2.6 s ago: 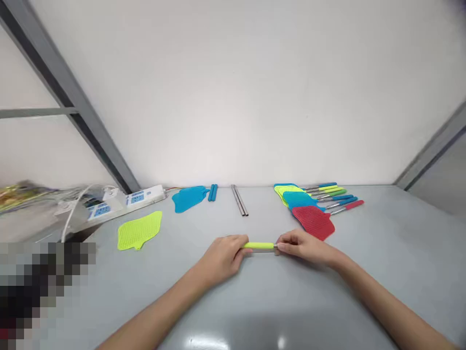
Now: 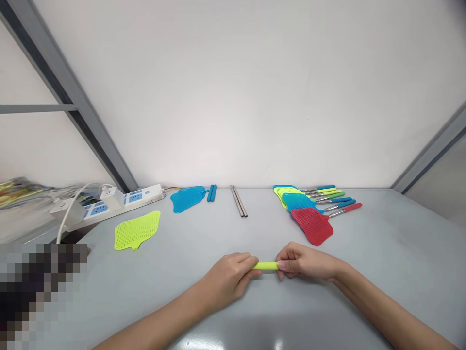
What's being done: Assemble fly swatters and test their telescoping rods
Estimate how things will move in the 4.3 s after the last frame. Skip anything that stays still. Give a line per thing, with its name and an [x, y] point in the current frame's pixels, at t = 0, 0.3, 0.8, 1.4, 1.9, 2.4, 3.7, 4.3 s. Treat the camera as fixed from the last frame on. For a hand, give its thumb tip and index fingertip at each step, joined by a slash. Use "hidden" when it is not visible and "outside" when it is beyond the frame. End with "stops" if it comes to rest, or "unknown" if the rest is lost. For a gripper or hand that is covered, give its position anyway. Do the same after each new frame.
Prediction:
metal telescoping rod with lime green grip: [274, 265] [273, 266] [272, 256] [273, 268] [273, 267] [269, 254] [243, 233] [246, 239]
left hand: [258, 270]/[257, 274] [260, 272]/[256, 278] [254, 259]/[255, 263] [254, 274]/[251, 279] [258, 270]/[253, 279] [253, 254]/[255, 258] [252, 242]/[248, 236] [247, 234]/[257, 240]
right hand: [276, 266]/[283, 283] [277, 267]/[283, 283] [285, 257]/[289, 273] [282, 271]/[292, 286] [282, 266]/[291, 285] [281, 253]/[276, 268] [273, 253]/[262, 262] [269, 247]/[271, 265]

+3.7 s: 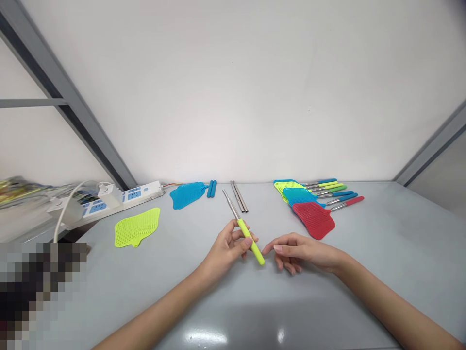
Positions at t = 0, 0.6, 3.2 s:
metal telescoping rod with lime green grip: [244, 228] [247, 235] [249, 237]
left hand: [253, 237]/[249, 231] [248, 229]/[258, 235] [249, 234]/[257, 232]

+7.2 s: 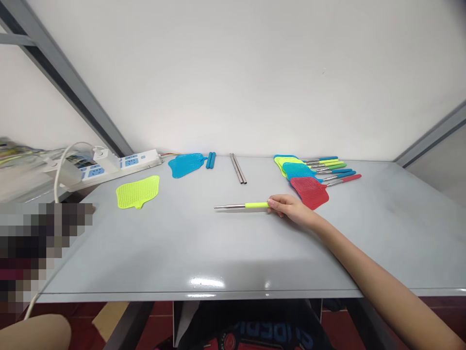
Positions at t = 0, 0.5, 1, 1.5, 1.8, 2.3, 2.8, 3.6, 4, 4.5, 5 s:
metal telescoping rod with lime green grip: [249, 206] [248, 205] [247, 206] [247, 205] [247, 205] [253, 199] [276, 175] [274, 182] [273, 183] [272, 186] [270, 187]
lime green swatter head: [138, 192] [138, 192] [138, 192] [142, 192] [162, 195] [209, 193] [214, 187] [214, 191] stops
right hand: [269, 202]/[270, 214] [268, 201]/[270, 214] [267, 202]/[269, 214] [268, 201]/[269, 214] [267, 202]/[269, 214] [274, 194]/[273, 208] [296, 177]/[293, 187] [299, 174]/[294, 185] [298, 175]/[293, 186] [296, 176]/[293, 185] [294, 176]/[296, 189]

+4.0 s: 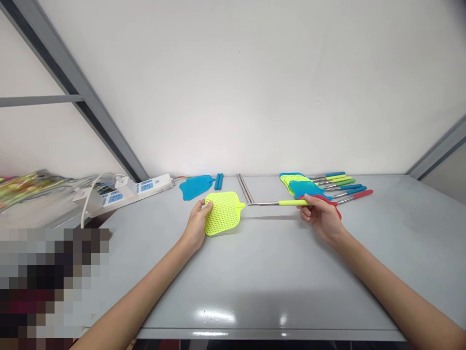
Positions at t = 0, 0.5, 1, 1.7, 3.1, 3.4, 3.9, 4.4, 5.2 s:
metal telescoping rod with lime green grip: [282, 203] [281, 206] [279, 207] [277, 206] [275, 209] [274, 211] [274, 216] [277, 217] [282, 220]
lime green swatter head: [223, 213] [223, 214] [222, 215] [220, 214] [219, 215] [219, 215] [220, 218] [222, 218] [230, 220]
left hand: [215, 202]/[214, 203] [217, 202]/[216, 204] [216, 201]/[216, 205] [213, 201]/[213, 205] [213, 201]/[210, 205] [213, 202]/[210, 206] [215, 204]/[211, 207] [217, 205]/[214, 206] [228, 214]/[228, 210]
right hand: [306, 194]/[303, 206] [305, 195]/[302, 205] [303, 196]/[306, 209] [301, 197]/[302, 213] [292, 209]/[295, 213] [291, 209]/[294, 216] [293, 212]/[294, 225] [290, 215]/[295, 227] [291, 217]/[295, 230]

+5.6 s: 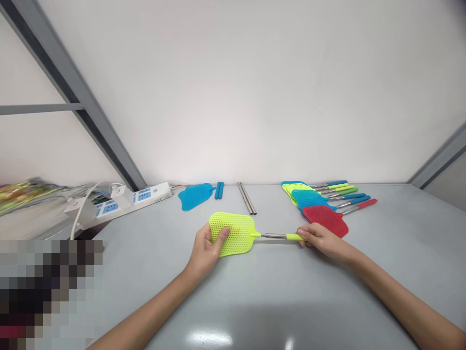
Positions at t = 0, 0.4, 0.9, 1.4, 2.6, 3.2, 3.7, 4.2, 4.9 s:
metal telescoping rod with lime green grip: [288, 236] [289, 235] [288, 239] [291, 246] [292, 246] [299, 251] [298, 248] stops
lime green swatter head: [233, 233] [234, 232] [231, 244] [232, 243] [233, 245] [239, 253] [238, 248] [236, 246] [235, 242]
left hand: [232, 229]/[231, 226] [231, 227]/[233, 225] [236, 232]/[240, 233] [239, 238]/[239, 236] [237, 230]/[241, 234] [244, 242]/[246, 242] [242, 236]/[245, 238] [240, 230]/[246, 231] [232, 222]/[233, 222]
right hand: [296, 231]/[305, 248] [297, 232]/[299, 244] [294, 240]/[294, 247] [297, 244]/[299, 259] [298, 251]/[293, 252] [306, 255]/[311, 264] [301, 250]/[292, 254] [299, 248]/[291, 250] [297, 245]/[300, 256]

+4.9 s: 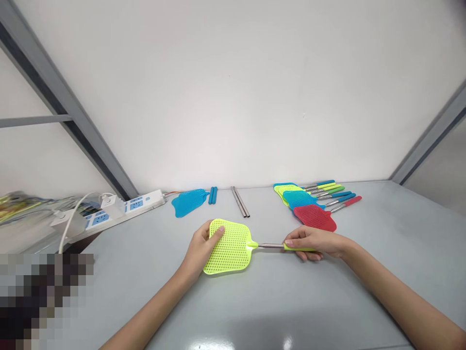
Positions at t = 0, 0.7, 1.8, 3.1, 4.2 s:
metal telescoping rod with lime green grip: [286, 247] [285, 248] [293, 279] [291, 282] [291, 278]
lime green swatter head: [229, 246] [232, 245] [230, 271] [230, 292] [228, 290]
left hand: [225, 226]/[226, 226] [244, 254]/[253, 247] [262, 279]/[268, 287] [266, 280]/[259, 296] [264, 278]/[259, 292]
right hand: [288, 244]/[292, 255] [287, 244]/[291, 255] [272, 281]/[275, 294] [274, 288]/[294, 293] [280, 281]/[286, 291]

